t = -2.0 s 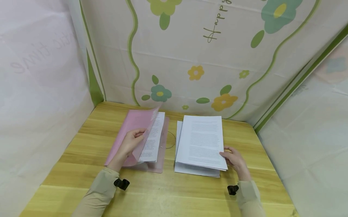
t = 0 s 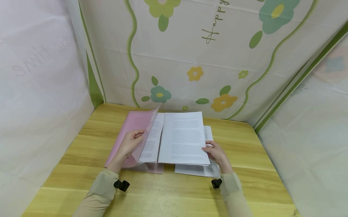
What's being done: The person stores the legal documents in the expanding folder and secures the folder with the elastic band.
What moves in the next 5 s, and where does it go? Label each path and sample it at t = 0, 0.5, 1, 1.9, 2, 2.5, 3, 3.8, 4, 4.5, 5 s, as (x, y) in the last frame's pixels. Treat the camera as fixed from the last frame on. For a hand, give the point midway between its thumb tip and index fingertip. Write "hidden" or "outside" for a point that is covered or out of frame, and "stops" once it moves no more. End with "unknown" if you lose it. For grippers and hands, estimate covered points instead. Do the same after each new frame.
stack of printed documents: (183, 137) (180, 138) (177, 138) (174, 138) (174, 138) (174, 140) (172, 141) (170, 139) (170, 139) (169, 139) (167, 138)
right hand: (203, 147) (198, 146) (194, 146) (188, 145) (187, 145) (188, 146) (186, 146) (181, 145) (179, 145) (176, 144) (173, 144)

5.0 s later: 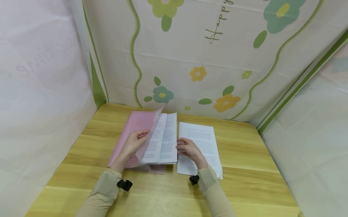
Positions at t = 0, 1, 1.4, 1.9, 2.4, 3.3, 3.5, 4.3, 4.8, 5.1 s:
stack of printed documents: (169, 139) (167, 138) (166, 139) (164, 139) (163, 139) (162, 140) hidden hidden hidden hidden
right hand: (176, 145) (171, 143) (168, 143) (165, 144) (162, 145) (162, 145) (165, 145) (182, 147) (195, 146) (199, 148)

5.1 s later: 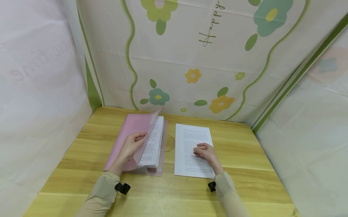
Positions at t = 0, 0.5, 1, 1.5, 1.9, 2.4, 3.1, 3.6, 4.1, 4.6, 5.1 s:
right hand: (196, 148) (203, 151) (208, 153) (211, 154) (212, 155) (213, 158) (213, 160) (212, 159) (215, 157) stops

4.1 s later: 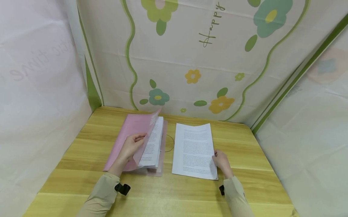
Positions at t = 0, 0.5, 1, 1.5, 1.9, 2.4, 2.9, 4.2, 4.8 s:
stack of printed documents: (194, 150) (194, 150) (195, 149) (196, 146) (195, 146) (192, 145) (188, 144) (181, 143) (177, 143)
right hand: (215, 157) (215, 156) (215, 157) (216, 155) (215, 155) (211, 154) (207, 154) (198, 152) (194, 151)

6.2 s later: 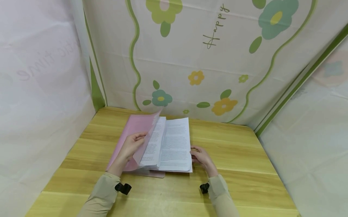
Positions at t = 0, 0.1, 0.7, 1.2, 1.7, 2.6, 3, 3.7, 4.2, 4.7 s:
stack of printed documents: (175, 145) (175, 145) (173, 145) (171, 145) (170, 145) (170, 144) (168, 144) (166, 144) stops
right hand: (189, 150) (189, 150) (186, 149) (183, 148) (180, 148) (179, 147) (175, 148) (172, 146) (169, 145) (166, 145)

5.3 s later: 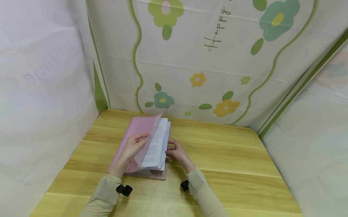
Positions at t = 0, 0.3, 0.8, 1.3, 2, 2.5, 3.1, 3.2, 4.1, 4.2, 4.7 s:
pink expanding folder: (141, 146) (141, 147) (141, 147) (142, 146) (143, 147) (143, 147) (143, 147) (143, 146) (152, 147) (154, 148) (159, 150)
left hand: (146, 138) (146, 139) (149, 141) (158, 145) (163, 158) (164, 165) (158, 160) (157, 160) (154, 156) (156, 156) (162, 158)
right hand: (166, 148) (165, 148) (164, 147) (171, 150) (179, 148) (180, 147) (174, 147) (174, 147) (175, 147) (175, 148) (176, 150)

